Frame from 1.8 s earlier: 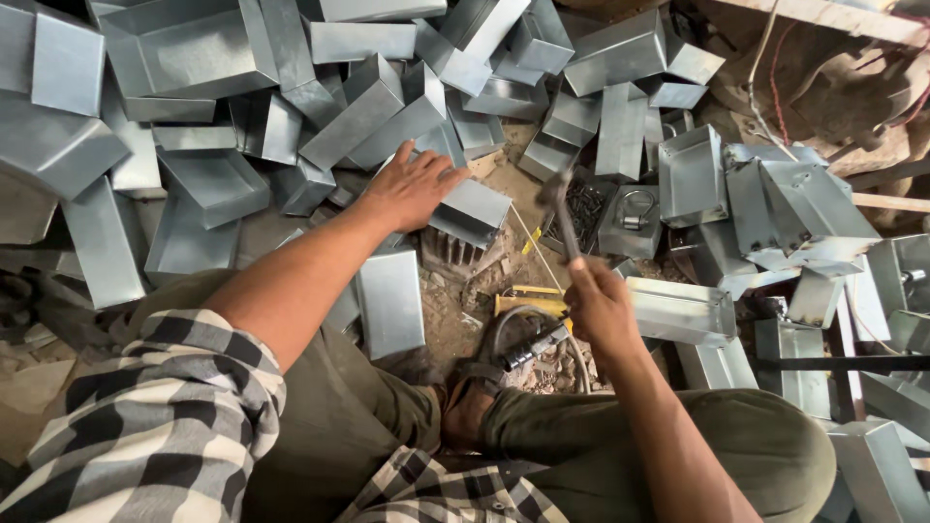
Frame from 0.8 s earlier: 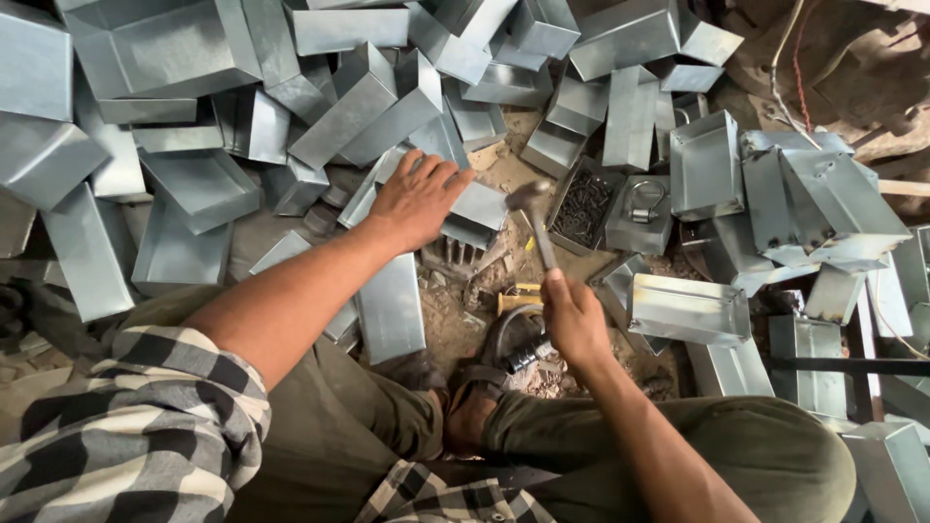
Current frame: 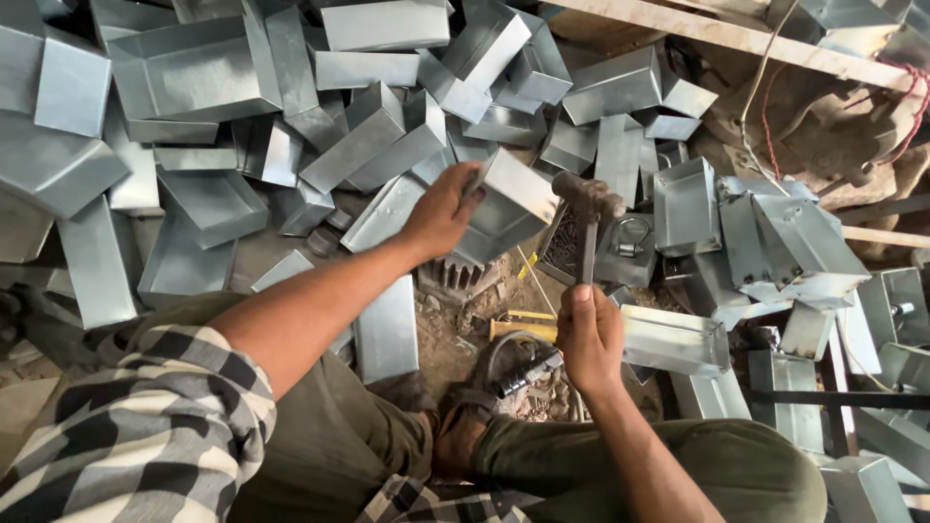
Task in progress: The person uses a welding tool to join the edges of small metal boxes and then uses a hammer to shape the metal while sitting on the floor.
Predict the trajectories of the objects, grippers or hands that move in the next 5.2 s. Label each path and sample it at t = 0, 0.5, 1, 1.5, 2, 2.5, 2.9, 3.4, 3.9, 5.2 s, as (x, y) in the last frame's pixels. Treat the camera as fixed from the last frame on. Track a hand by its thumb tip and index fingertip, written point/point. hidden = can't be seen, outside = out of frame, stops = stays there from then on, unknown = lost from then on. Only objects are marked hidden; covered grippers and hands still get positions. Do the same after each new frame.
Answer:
metal-handled hammer: (589, 250) (493, 224) (484, 215) (564, 214) (593, 231) (543, 236) (541, 245) (479, 351) (484, 396) (484, 396)
small sheet-metal box: (501, 211) (505, 220) (505, 222) (511, 220) (472, 219) (465, 217) (462, 218) (463, 225) (460, 216) (466, 212)
yellow and black welding electrode holder with rod: (529, 373) (529, 373) (529, 373) (529, 373) (529, 373) (529, 373) (529, 373) (529, 373) (540, 347) (641, 324)
left hand: (473, 198)/(475, 174) (469, 221)/(476, 189) (470, 221)/(475, 192) (469, 225)/(472, 197) (457, 200)/(479, 178) (448, 209)/(472, 182) (448, 209)/(471, 182) (446, 226)/(474, 182) (461, 194)/(457, 136) (442, 198)/(441, 174)
right hand: (581, 289)/(567, 320) (528, 265)/(524, 297) (525, 271)/(526, 299) (582, 264)/(570, 300) (582, 272)/(572, 302) (541, 273)/(539, 301) (545, 273)/(541, 300) (484, 375)/(486, 388) (552, 317)/(559, 327) (640, 300)/(624, 305)

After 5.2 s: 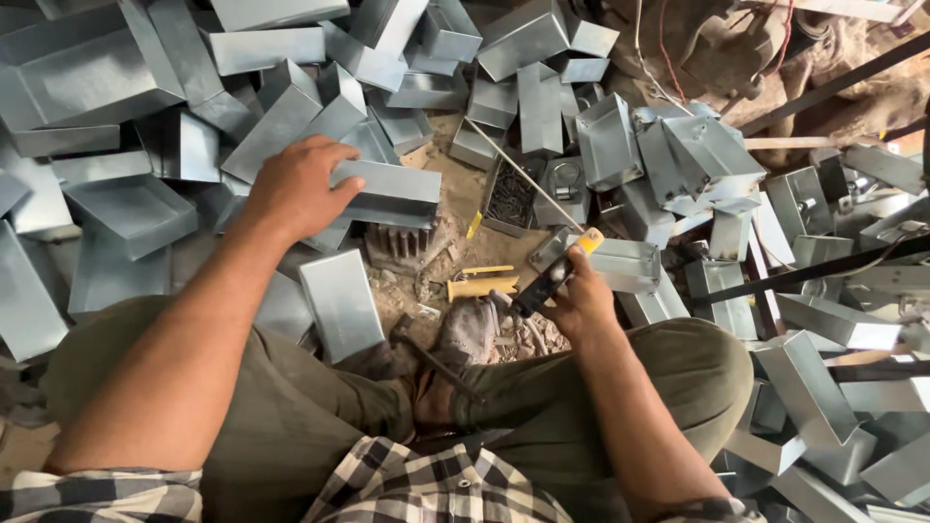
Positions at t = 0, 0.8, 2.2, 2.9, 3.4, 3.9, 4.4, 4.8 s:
yellow and black welding electrode holder with rod: (555, 273) (684, 205) (672, 265) (658, 260) stops
right hand: (574, 249)/(562, 256) (638, 270)/(658, 227) (644, 306)/(660, 273) (635, 303)/(648, 274) (632, 302)/(646, 268) (628, 303)/(645, 273) stops

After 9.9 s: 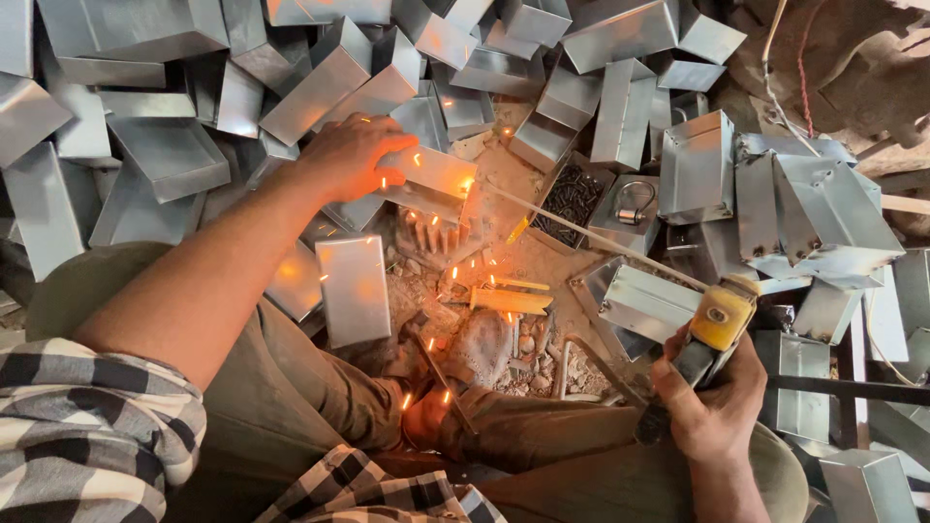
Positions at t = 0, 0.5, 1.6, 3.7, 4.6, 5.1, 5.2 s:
small sheet-metal box: (424, 180) (419, 183) hidden (370, 203) (446, 190) (438, 190) (438, 191)
yellow and black welding electrode holder with rod: (703, 349) (707, 352) (700, 345) (620, 352) (725, 376) (711, 372) (712, 372)
left hand: (399, 180)/(412, 143) (396, 186)/(408, 145) (395, 190)/(406, 147) (439, 179)/(444, 132) (422, 194)/(438, 153) (416, 192)/(431, 150) (416, 193)/(431, 150)
right hand: (665, 364)/(687, 335) (663, 364)/(690, 323) (657, 363)/(679, 330) (595, 383)/(625, 326) (683, 395)/(706, 364) (671, 389)/(691, 365) (671, 390)/(692, 364)

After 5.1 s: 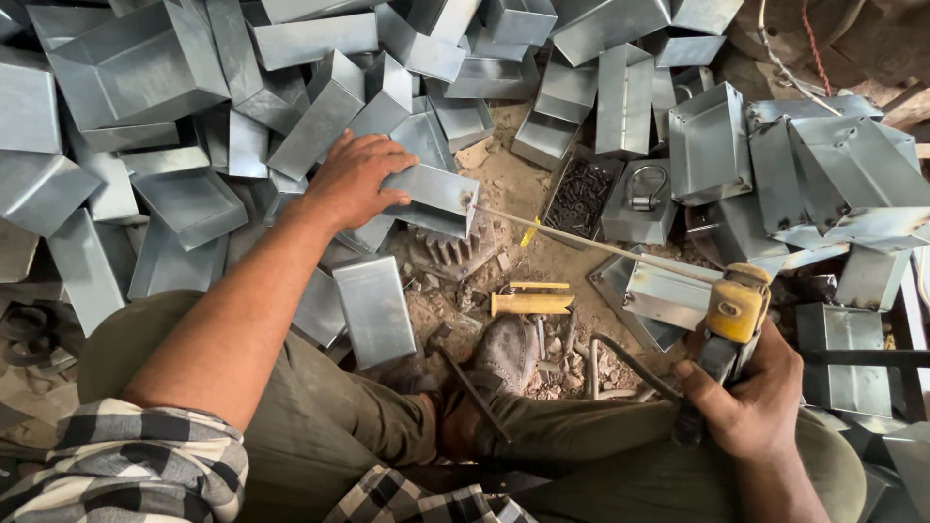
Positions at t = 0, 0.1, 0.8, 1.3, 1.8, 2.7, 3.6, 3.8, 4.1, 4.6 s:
small sheet-metal box: (427, 199) (427, 200) (427, 201) (426, 201) (425, 202) (431, 206) (428, 202) (438, 192) (424, 205) (404, 223)
yellow and black welding electrode holder with rod: (725, 341) (726, 341) (743, 343) (720, 344) (716, 343) (765, 342) (730, 341) (699, 352) (679, 375) (665, 366)
right hand: (685, 365)/(704, 338) (685, 366)/(705, 337) (698, 363)/(722, 330) (678, 367)/(700, 338) (675, 367)/(696, 335) (714, 366)/(732, 331) (683, 374)/(706, 335) (651, 383)/(712, 344) (637, 395)/(672, 341) (629, 391)/(665, 347)

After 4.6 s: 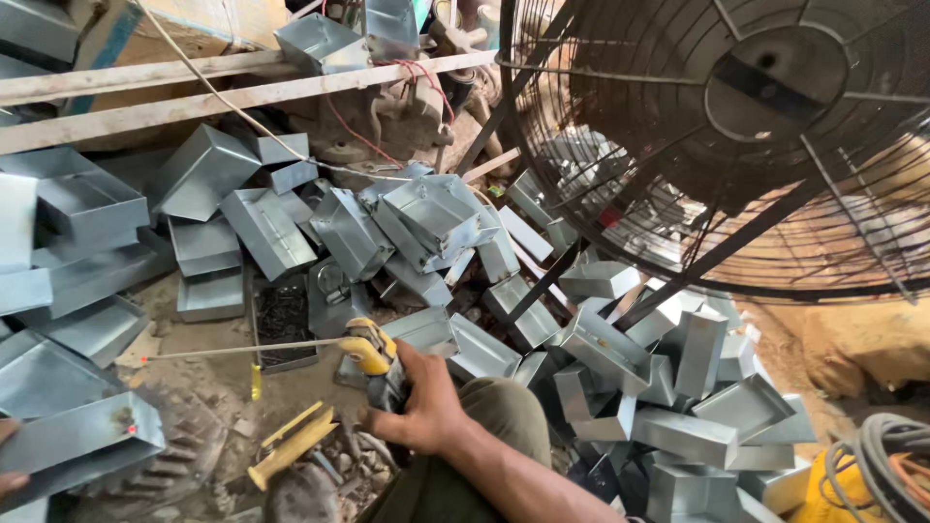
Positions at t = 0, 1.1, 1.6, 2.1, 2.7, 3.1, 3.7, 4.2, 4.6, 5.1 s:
small sheet-metal box: (76, 447) (90, 452) (104, 420) (85, 420) (89, 416) (112, 441) (98, 440) (103, 455) (99, 455) (100, 447)
yellow and black welding electrode holder with rod: (381, 375) (415, 360) (419, 323) (413, 350) (416, 345) (428, 342) (389, 367) (395, 361) stops
left hand: (68, 468)/(56, 417) (67, 466)/(54, 410) (59, 459)/(43, 404) (43, 457)/(26, 398) (49, 452)/(34, 390) (69, 470)/(55, 413) (96, 456)/(78, 406) (73, 490)/(37, 435) stops
right hand: (367, 418)/(374, 359) (392, 399)/(404, 351) (408, 363)/(411, 321) (399, 382)/(404, 354) (401, 379)/(405, 349) (416, 390)/(420, 336) (370, 409)/(374, 351) (377, 400)/(380, 346) (378, 394)/(384, 350) (378, 391)/(384, 346)

